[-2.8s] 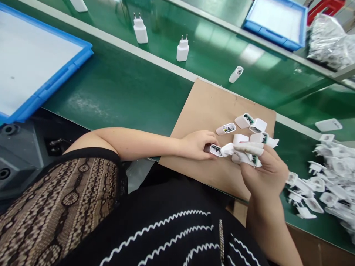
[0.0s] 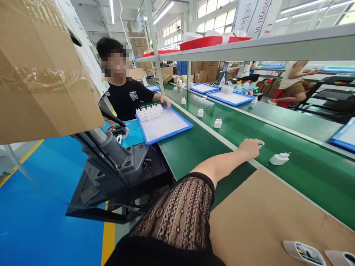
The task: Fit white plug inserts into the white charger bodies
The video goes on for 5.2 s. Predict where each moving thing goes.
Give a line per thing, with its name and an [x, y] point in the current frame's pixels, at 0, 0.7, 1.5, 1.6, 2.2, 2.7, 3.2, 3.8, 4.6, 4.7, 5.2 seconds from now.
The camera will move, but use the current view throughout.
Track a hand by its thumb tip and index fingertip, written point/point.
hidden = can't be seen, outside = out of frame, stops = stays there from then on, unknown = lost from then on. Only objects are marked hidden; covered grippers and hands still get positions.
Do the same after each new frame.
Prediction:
white charger body: [260, 144] [282, 250] [270, 241] [269, 244] [263, 232] [265, 234] [263, 230] [280, 249] [316, 180] [266, 157] [266, 157]
white charger body: [291, 173] [291, 173] [291, 173] [291, 173] [291, 173] [291, 173] [291, 173] [291, 173] [291, 173] [294, 178] [314, 208]
white plug insert: hidden outside [292, 236] [288, 237] [267, 231] [268, 233] [268, 234] [291, 253] [322, 175] [269, 154] [269, 154]
left hand: [261, 147]/[259, 145] [269, 264]/[287, 259] [259, 259]/outside outside/[290, 265] [269, 260]/[272, 253] [268, 258]/[284, 252] [270, 258]/[289, 246] [269, 260]/[276, 252] [298, 180]/[301, 167] [289, 171]/[292, 153] [290, 196]/[306, 192]

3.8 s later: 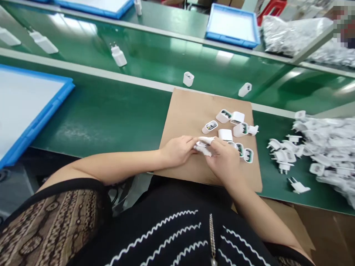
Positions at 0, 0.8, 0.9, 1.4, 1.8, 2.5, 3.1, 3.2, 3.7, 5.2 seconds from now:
white charger body: [197, 146] [199, 74] [159, 75] stops
white charger body: [189, 78] [189, 78] [191, 83] [201, 100] [201, 149] [196, 147] [200, 149] [200, 149] [196, 77] [117, 64]
white charger body: [245, 89] [245, 89] [245, 89] [245, 89] [245, 89] [245, 89] [245, 89] [245, 89] hidden [201, 146]
white plug insert: [201, 145] [200, 65] [159, 67] stops
white plug insert: hidden [284, 146] [288, 146] [264, 143] [213, 148] [204, 147] [204, 148] [202, 147] [198, 73] [113, 56]
white plug insert: hidden hidden hidden hidden hidden hidden hidden hidden [283, 145] [215, 143]
left hand: [198, 151]/[200, 143] [196, 85]/[195, 72] [190, 81]/[186, 61] [194, 102]/[200, 91] [204, 156]/[209, 147] [203, 155]/[205, 149] [205, 156]/[202, 146] [204, 155]/[201, 146] [198, 81]/[194, 82] [202, 154]/[204, 143]
right hand: [204, 147]/[199, 143] [280, 149]/[285, 146] [278, 145]/[288, 142] [272, 142]/[264, 138] [218, 150]/[219, 144] [208, 148]/[205, 143] [204, 151]/[202, 144] [214, 148]/[214, 138] [283, 145]/[291, 147] [213, 145]/[213, 134]

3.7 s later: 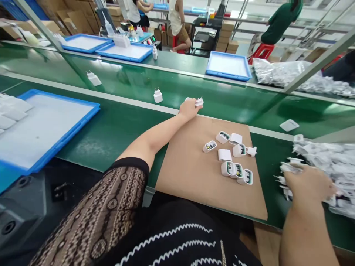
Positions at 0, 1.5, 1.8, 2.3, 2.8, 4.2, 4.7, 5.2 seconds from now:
white charger body: [198, 103] [133, 92] stops
white charger body: hidden [200, 164] [199, 164] [200, 164] [199, 164] [186, 102] stops
white charger body: [288, 125] [288, 125] [288, 125] [288, 125] [288, 125] [288, 125] [222, 108] [200, 165]
white plug insert: [200, 100] [131, 87] stops
white plug insert: [286, 168] [214, 162] [204, 162] [205, 163] [203, 164] hidden [186, 96] [186, 96]
white plug insert: hidden hidden hidden hidden hidden [301, 162] [290, 162] [245, 167]
left hand: [200, 108]/[196, 107] [202, 173]/[204, 162] [204, 172]/[201, 166] [204, 172]/[200, 167] [205, 172]/[200, 167] [210, 106]/[213, 94] [222, 115]/[220, 109] [202, 173]/[202, 162]
right hand: [287, 169]/[295, 172] [211, 164]/[211, 153] [209, 164]/[201, 156] [212, 166]/[201, 158] [210, 166]/[199, 160] [297, 164]/[292, 154] [293, 163]/[291, 164] [254, 175]/[251, 164]

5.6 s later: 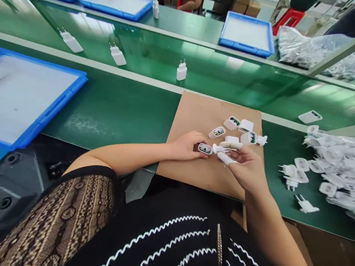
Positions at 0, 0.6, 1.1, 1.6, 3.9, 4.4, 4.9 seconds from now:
white charger body: [205, 149] [192, 145] [192, 144] [186, 144] [211, 50] stops
white charger body: [310, 117] [310, 117] [310, 117] [310, 117] hidden hidden [199, 146]
white plug insert: [217, 149] [205, 148] [203, 141] [195, 141] [219, 35] stops
left hand: [208, 158]/[207, 148] [206, 160]/[211, 142] [204, 156]/[206, 147] [204, 155]/[204, 148] unknown
right hand: [217, 154]/[220, 145] [215, 153]/[215, 144] [215, 148]/[212, 138] [215, 145]/[208, 138] unknown

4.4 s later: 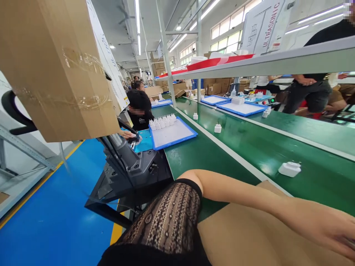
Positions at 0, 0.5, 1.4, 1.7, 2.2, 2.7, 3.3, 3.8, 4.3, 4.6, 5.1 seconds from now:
white charger body: hidden outside [268, 250] [258, 238] [254, 236] [275, 261] [256, 245] outside [264, 258] [312, 246] outside
white plug insert: hidden hidden [287, 264] [265, 243] [258, 237] outside [264, 254] outside outside [321, 242] outside

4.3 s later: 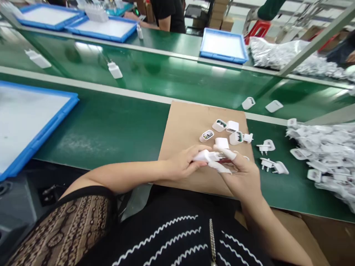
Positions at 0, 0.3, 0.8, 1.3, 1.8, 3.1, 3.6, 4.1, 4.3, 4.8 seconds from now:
white charger body: [201, 156] [215, 125] [215, 83] [159, 83] stops
white charger body: [248, 103] [248, 103] [248, 103] [246, 100] [235, 126] [203, 158] [205, 119] [203, 98] [202, 89] [202, 89]
white charger body: [274, 106] [274, 106] [274, 106] [274, 106] [274, 106] [274, 106] [274, 106] [274, 106] [219, 92] [226, 131]
white plug insert: [212, 157] [219, 117] [218, 79] [158, 77] stops
white plug insert: hidden [273, 148] [293, 147] [316, 145] [304, 146] [205, 158] [208, 115] [206, 93] [205, 83] [205, 83]
white plug insert: hidden hidden hidden hidden hidden [277, 170] [269, 166] [280, 158] [277, 158] [270, 157]
left hand: [207, 164]/[211, 153] [203, 130]/[203, 118] [201, 90]/[197, 79] [230, 104]/[236, 103] [215, 131]/[218, 123] [211, 163]/[209, 160] [200, 123]/[202, 116] [202, 89]/[199, 75] [211, 98]/[214, 86] [213, 134]/[221, 125]
right hand: [217, 162]/[217, 146] [266, 148]/[263, 132] [271, 147]/[265, 141] [276, 141]/[279, 135] [273, 145]/[271, 136] [217, 159]/[213, 163] [264, 162]/[273, 152] [272, 157]/[275, 150] [269, 156]/[277, 150] [261, 160]/[260, 150]

